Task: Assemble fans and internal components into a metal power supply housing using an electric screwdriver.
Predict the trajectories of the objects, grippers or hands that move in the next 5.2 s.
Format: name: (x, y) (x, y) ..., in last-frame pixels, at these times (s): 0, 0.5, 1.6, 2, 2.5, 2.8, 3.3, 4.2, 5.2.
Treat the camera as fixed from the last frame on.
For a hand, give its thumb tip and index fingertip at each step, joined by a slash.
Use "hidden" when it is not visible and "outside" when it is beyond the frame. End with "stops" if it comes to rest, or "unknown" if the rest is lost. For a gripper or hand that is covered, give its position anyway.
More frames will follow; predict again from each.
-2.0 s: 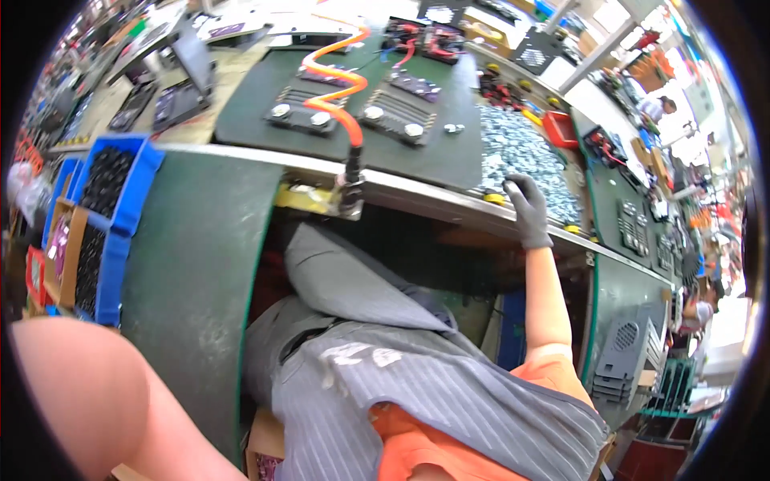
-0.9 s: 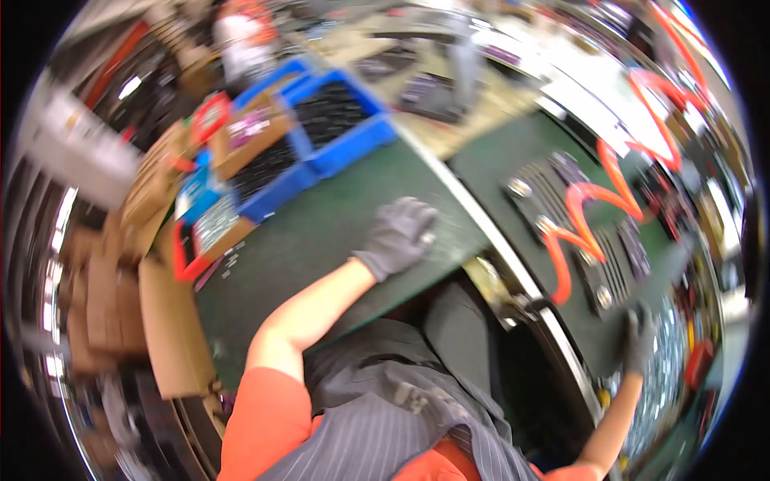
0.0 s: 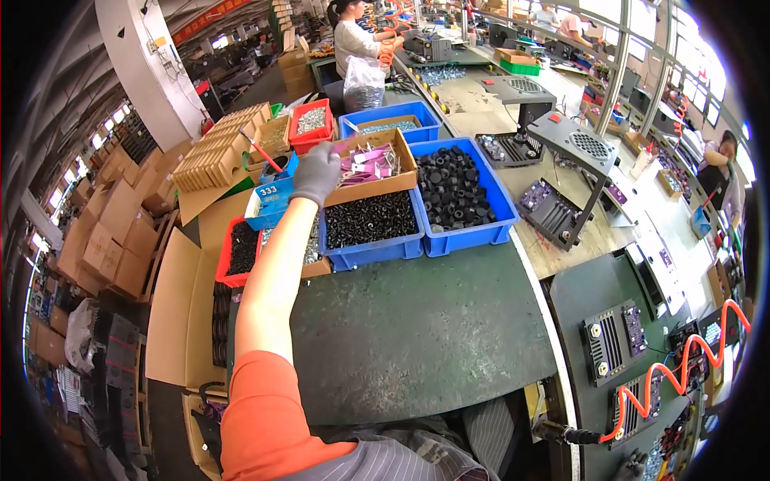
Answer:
purple connector strap: hidden (359, 161) (628, 319) (630, 345) (634, 337) (637, 337) (632, 368) (611, 335) (633, 416)
left hand: (341, 153)/(337, 149) (361, 158)/(353, 151) (625, 336)/(622, 335) (624, 348)/(626, 340) (627, 345)/(628, 334) (629, 345)/(631, 335) (628, 378)/(634, 368) (614, 368)/(622, 351) (640, 426)/(651, 417)
right hand: (636, 460)/(640, 455) (640, 458)/(643, 447) (621, 382)/(624, 366) (608, 366)/(606, 355) (608, 377)/(613, 361) (608, 368)/(613, 361) (611, 387)/(616, 384) (604, 386)/(611, 389) (631, 469)/(640, 451)

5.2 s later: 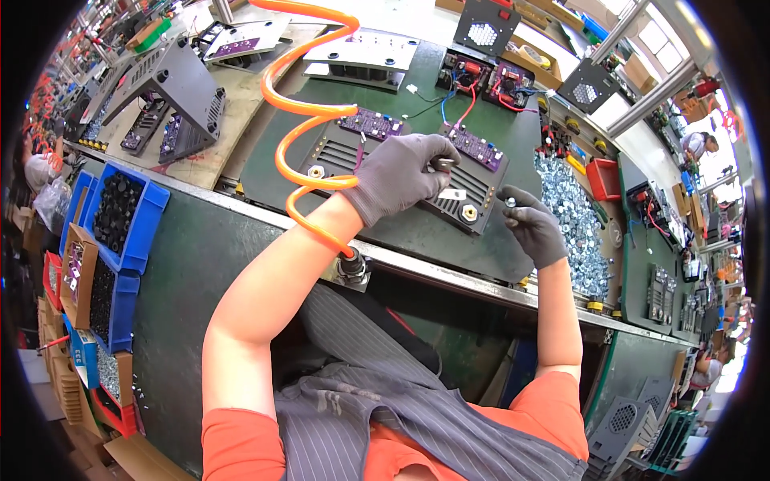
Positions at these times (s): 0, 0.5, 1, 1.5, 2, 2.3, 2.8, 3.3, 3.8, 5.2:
purple connector strap: (445, 174) (465, 192) (476, 189) (476, 186) (464, 189) (499, 201) (268, 127) stops
green work pallet: (403, 150) (403, 150) (403, 150) (403, 150) (403, 150) (403, 150) (394, 153) (295, 124) (270, 129) (267, 111)
silver flange nut: (510, 202) (489, 203) (480, 206) (471, 210) (469, 211) (452, 204) (452, 204) (452, 204) (452, 204) hidden
left hand: (450, 179)/(456, 160) (466, 187)/(468, 178) (480, 192)/(476, 178) (479, 189)/(477, 177) (386, 161)/(388, 151) (221, 220)/(214, 203) (182, 269)/(171, 257) (182, 267)/(171, 257) (188, 263)/(175, 249) (276, 231)/(274, 180)
right hand: (520, 210)/(510, 188) (499, 210)/(492, 193) (481, 218)/(476, 206) (476, 214)/(481, 207) (488, 217)/(489, 204) (503, 207)/(514, 208) (502, 230)/(508, 234) (402, 193)/(410, 199) (349, 176)/(361, 189) (649, 382)/(648, 394)

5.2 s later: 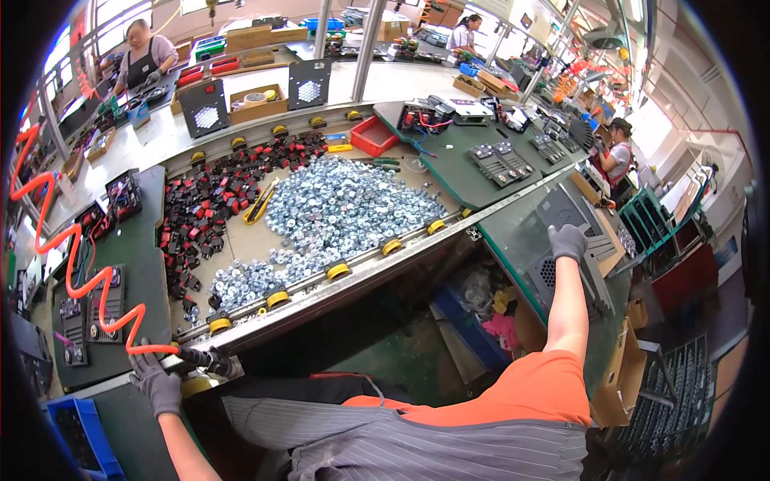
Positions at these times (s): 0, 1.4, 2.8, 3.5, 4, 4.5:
grey vented metal housing: (563, 247) hidden (174, 451) stops
left hand: (172, 379)/(143, 343) outside outside outside stops
right hand: (558, 227)/(570, 233) outside (160, 460)/(134, 435) (103, 432)/(78, 402) (101, 429)/(81, 411) (90, 415)/(84, 410)

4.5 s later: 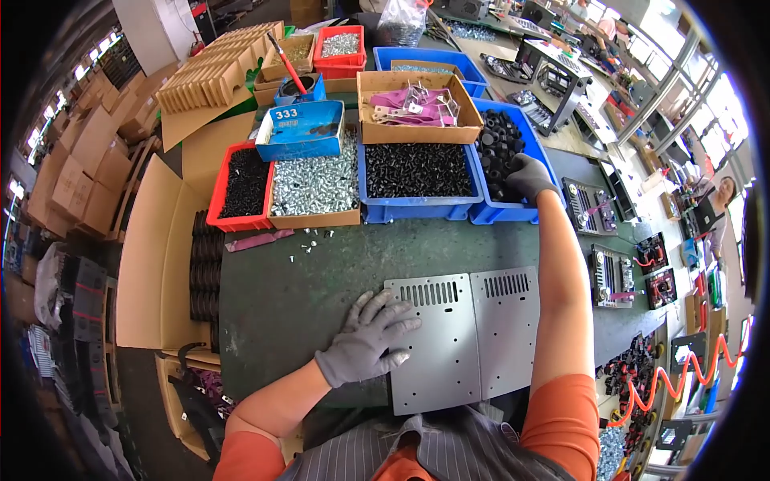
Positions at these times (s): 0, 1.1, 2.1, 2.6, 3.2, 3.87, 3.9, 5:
pneumatic screwdriver: (592, 430) (592, 430) (592, 430) (592, 430) (592, 430) (592, 430) (592, 430) (597, 401)
handful of black rubber feet: (515, 186) (488, 318) (493, 322) stops
handful of silver screws: hidden hidden hidden hidden hidden (296, 165) (296, 163) (416, 360)
left hand: (411, 356)/(419, 322) (472, 349)/(486, 288) (437, 291)/(446, 264) (420, 267)/(423, 250) (321, 189)/(320, 171) (301, 148)/(307, 142) (300, 147)/(307, 141) (417, 336)/(435, 332)
right hand: (514, 177)/(516, 169) (480, 355)/(514, 294) (515, 190)/(523, 182) (492, 192)/(496, 188) (516, 250)/(510, 239) (528, 430)/(530, 424) (540, 425)/(541, 420) (588, 420)/(603, 383)

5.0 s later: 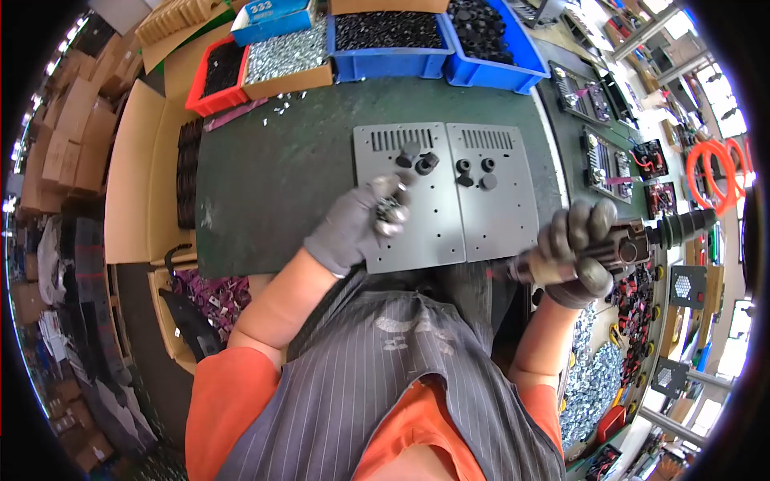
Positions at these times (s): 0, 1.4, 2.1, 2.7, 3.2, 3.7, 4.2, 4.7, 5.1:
pneumatic screwdriver: (602, 250) (569, 193) (550, 152) (393, 44) (373, 39) (524, 132) (580, 196) (591, 236) (591, 176)
black rubber foot: (404, 160) (404, 163) (355, 175) (368, 150) (374, 146) (365, 142) stops
handful of silver screws: (389, 207) hidden hidden hidden hidden (359, 184) (394, 217) (414, 228) hidden
left hand: (387, 177)/(408, 175) (412, 143)/(408, 141) (366, 185)/(366, 166) (380, 153)/(375, 136) (385, 151)/(378, 138) (366, 155)/(382, 152) (401, 184)/(425, 194) (418, 191)/(441, 205) (420, 143)/(412, 131)
right hand: (593, 275)/(605, 233) (579, 188)/(578, 160) (541, 155)/(545, 123) (368, 78)/(379, 55) (364, 72)/(365, 49) (504, 140)/(535, 100) (557, 204)/(578, 165) (552, 244)/(577, 216) (587, 173)/(597, 148)

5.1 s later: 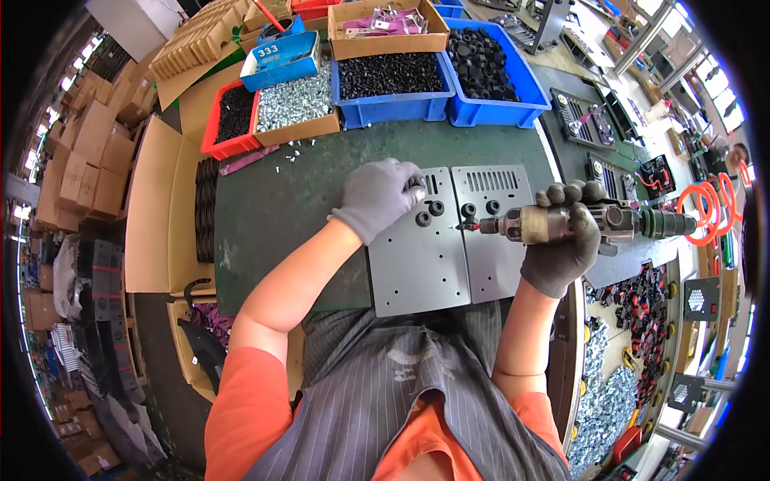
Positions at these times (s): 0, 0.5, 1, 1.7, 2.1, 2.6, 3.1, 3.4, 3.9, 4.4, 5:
pneumatic screwdriver: (584, 224) (567, 155) (488, 103) (558, 160) (586, 252) (598, 279) (597, 260) (600, 223) (550, 128) (512, 100) (587, 226)
black rubber foot: (416, 183) (431, 182) (439, 178) stops
black rubber foot: (436, 208) (436, 208) (436, 208) (436, 208) (436, 208) (436, 208) (436, 208) (440, 206) (460, 181) stops
handful of silver screws: hidden hidden hidden (396, 225) (417, 257) (436, 266) (456, 276) (439, 252) (414, 217) (392, 187) (407, 239)
left hand: (424, 189)/(416, 175) (438, 189)/(437, 175) (442, 185)/(438, 168) (401, 199)/(421, 203) (425, 224)/(445, 233) (446, 233)/(461, 250) (469, 249)/(485, 257) (444, 222)/(445, 203) (466, 188)/(462, 174) (402, 167)/(415, 164) (420, 210)/(436, 210)
right hand: (583, 215)/(595, 185) (536, 145)/(555, 122) (452, 119)/(460, 101) (512, 156)/(536, 122) (559, 252)/(584, 214) (585, 281)/(604, 240) (607, 256)/(617, 226) (607, 213)/(612, 188) (513, 125)/(528, 105) (481, 116)/(486, 99) (553, 219)/(584, 178)

